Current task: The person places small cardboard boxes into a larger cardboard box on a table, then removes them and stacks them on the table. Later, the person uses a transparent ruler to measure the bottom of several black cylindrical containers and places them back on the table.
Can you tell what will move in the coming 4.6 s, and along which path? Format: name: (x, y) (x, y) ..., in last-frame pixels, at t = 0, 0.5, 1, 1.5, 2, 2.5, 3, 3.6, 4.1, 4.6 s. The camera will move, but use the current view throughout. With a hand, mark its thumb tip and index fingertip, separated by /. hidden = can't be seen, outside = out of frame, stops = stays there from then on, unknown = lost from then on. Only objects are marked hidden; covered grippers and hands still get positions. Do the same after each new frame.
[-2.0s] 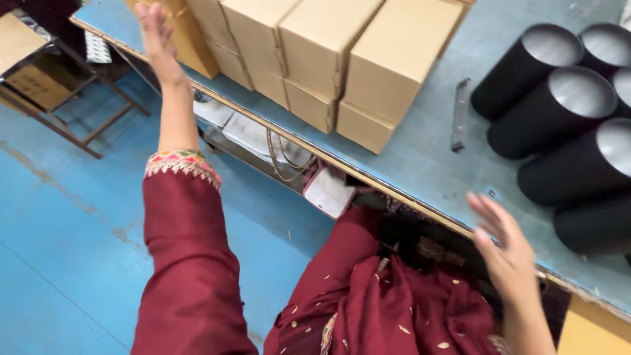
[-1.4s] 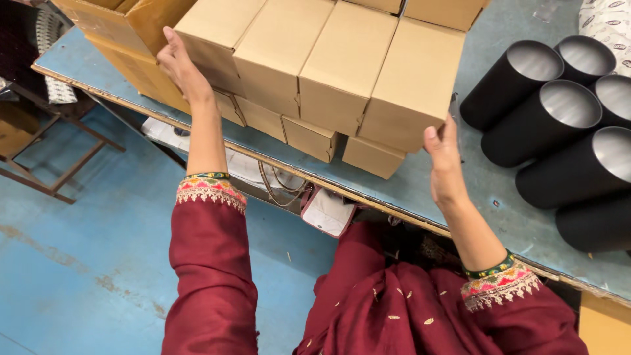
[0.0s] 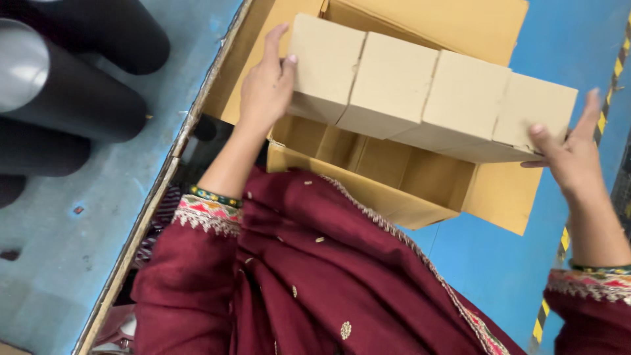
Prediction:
row of four small cardboard boxes: (426, 96) (424, 99) (419, 100) (401, 94) (416, 81) (405, 104) (369, 146) (369, 138) (347, 104) hidden
left hand: (292, 60)/(283, 22) (307, 126)/(310, 27) (302, 118)/(325, 34) (278, 113)/(311, 43) (278, 97)/(318, 11) (304, 115)/(335, 51) (308, 131)/(321, 107) (324, 130)/(331, 113) (376, 135)/(375, 111) outside
right hand: (537, 128)/(578, 100) (524, 167)/(556, 80) (512, 158)/(541, 88) (498, 152)/(524, 76) (509, 149)/(548, 75) (466, 173)/(485, 107) (421, 192)/(427, 144) (409, 183)/(415, 147) (356, 145)/(361, 136) (261, 96)/(264, 90)

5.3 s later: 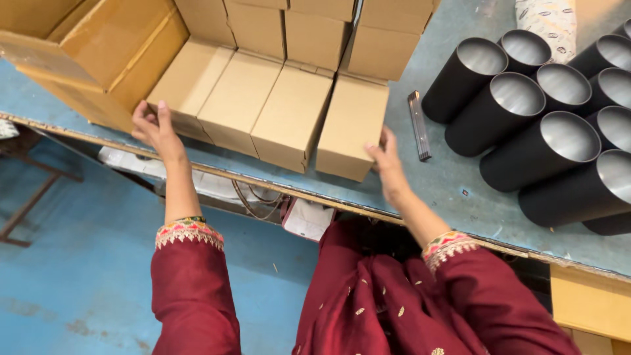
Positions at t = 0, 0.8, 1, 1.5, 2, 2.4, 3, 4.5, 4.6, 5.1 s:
row of four small cardboard boxes: (268, 108) (353, 159) (355, 161) (351, 159) (353, 160) (348, 161) (352, 162) (526, 253) (582, 305) outside
left hand: (153, 87)/(135, 86) (261, 193)/(216, 159) (275, 208)/(255, 174) (267, 193)/(274, 174) (269, 200)/(275, 180) (267, 200)/(273, 181) (265, 199)/(273, 178) (398, 239)/(493, 185) (445, 251)/(558, 203) outside
right hand: (373, 145)/(382, 126) (452, 213)/(484, 177) (430, 248)/(451, 205) (427, 229)/(433, 190) (425, 228)/(432, 185) (426, 147)/(432, 117) (431, 212)/(459, 161) outside outside outside

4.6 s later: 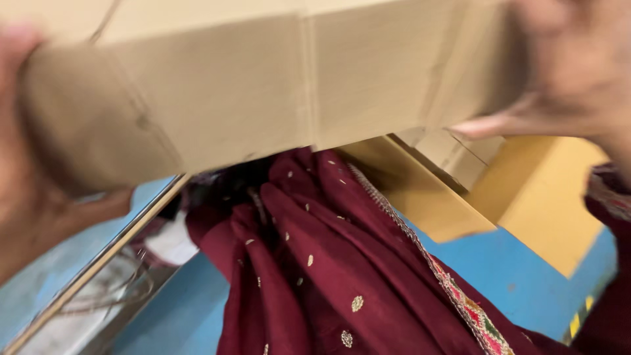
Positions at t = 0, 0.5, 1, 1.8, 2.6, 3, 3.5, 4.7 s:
row of four small cardboard boxes: (296, 84) (505, 131) (442, 146) (417, 172) (402, 178) (393, 183) (412, 143) hidden
left hand: (158, 183)/(95, 55) (393, 84)/(469, 15) (357, 96)/(401, 55) (354, 114)/(388, 90) (365, 147)/(381, 117) (375, 176)/(373, 164) (405, 116)/(407, 100) outside
right hand: (442, 138)/(477, 15) (562, 204)/(612, 133) (528, 188)/(531, 124) (488, 207)/(480, 163) (445, 209)/(457, 178) (417, 223)/(421, 225) (411, 153)/(419, 155) outside

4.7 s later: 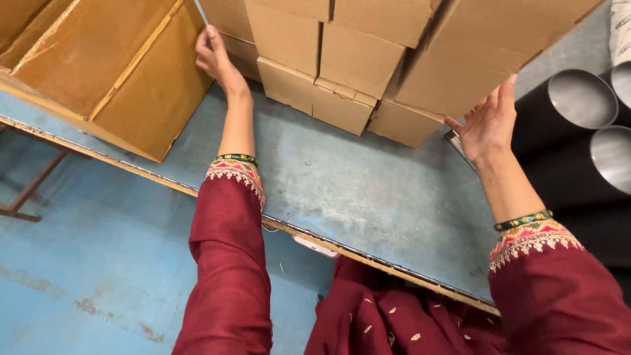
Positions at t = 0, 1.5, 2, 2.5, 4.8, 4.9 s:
row of four small cardboard boxes: (365, 12) (420, 90) (436, 122) (429, 114) outside outside
row of four small cardboard boxes: (350, 54) (366, 166) (363, 152) (363, 152) (363, 152) hidden
row of four small cardboard boxes: (320, 97) (362, 239) (368, 258) (368, 258) hidden hidden
left hand: (206, 19)/(202, 13) (174, 159)/(190, 142) (233, 81)/outside (262, 52)/(199, 17) unknown
right hand: (515, 78)/(481, 67) (621, 209)/(569, 173) outside (555, 215)/outside outside outside

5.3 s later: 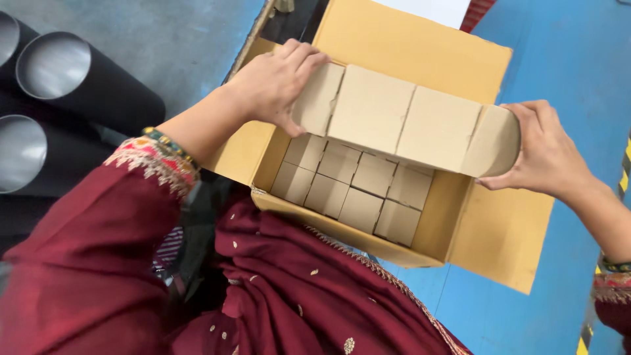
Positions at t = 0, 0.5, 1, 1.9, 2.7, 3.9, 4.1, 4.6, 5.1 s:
row of four small cardboard boxes: (404, 120) (409, 92) (394, 101) (366, 100) (370, 106) (369, 98) (369, 100) (368, 106) (355, 125)
left hand: (303, 132)/(322, 55) (320, 104)/(344, 34) (317, 121)/(338, 58) (331, 142)/(322, 94) (319, 176)/(311, 181) (318, 176)/(311, 176) (317, 174)/(311, 175) (307, 178)/(301, 179) (323, 169)/(320, 166)
right hand: (483, 182)/(506, 105) (496, 158)/(519, 85) (482, 169)/(496, 103) (369, 213)/(366, 190) (317, 147)/(312, 131) (318, 118)/(323, 53) (318, 105)/(321, 46) (313, 151)/(320, 124) (370, 165)/(384, 143)

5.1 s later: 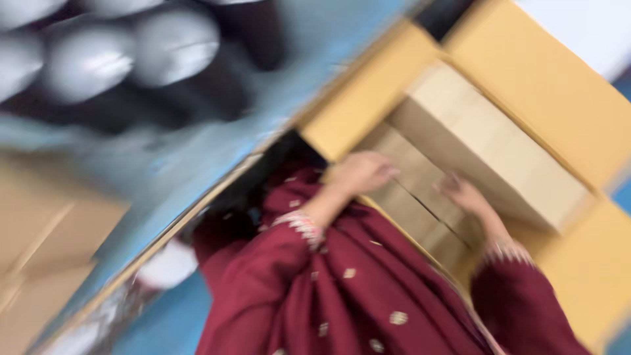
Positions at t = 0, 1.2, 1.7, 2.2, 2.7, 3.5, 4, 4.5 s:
row of four small cardboard boxes: (44, 222) (44, 222) outside outside (259, 114) (463, 177) (439, 184) (438, 183)
left hand: (395, 174)/(391, 169) outside outside outside (36, 272)/outside (382, 94)/(373, 81) (376, 123)/(378, 102) (377, 137)/(381, 112)
right hand: (431, 185)/(451, 168) outside (30, 222)/outside (6, 170)/outside outside (588, 250)/(579, 252) (507, 248)/(527, 248) (488, 246)/(486, 243)

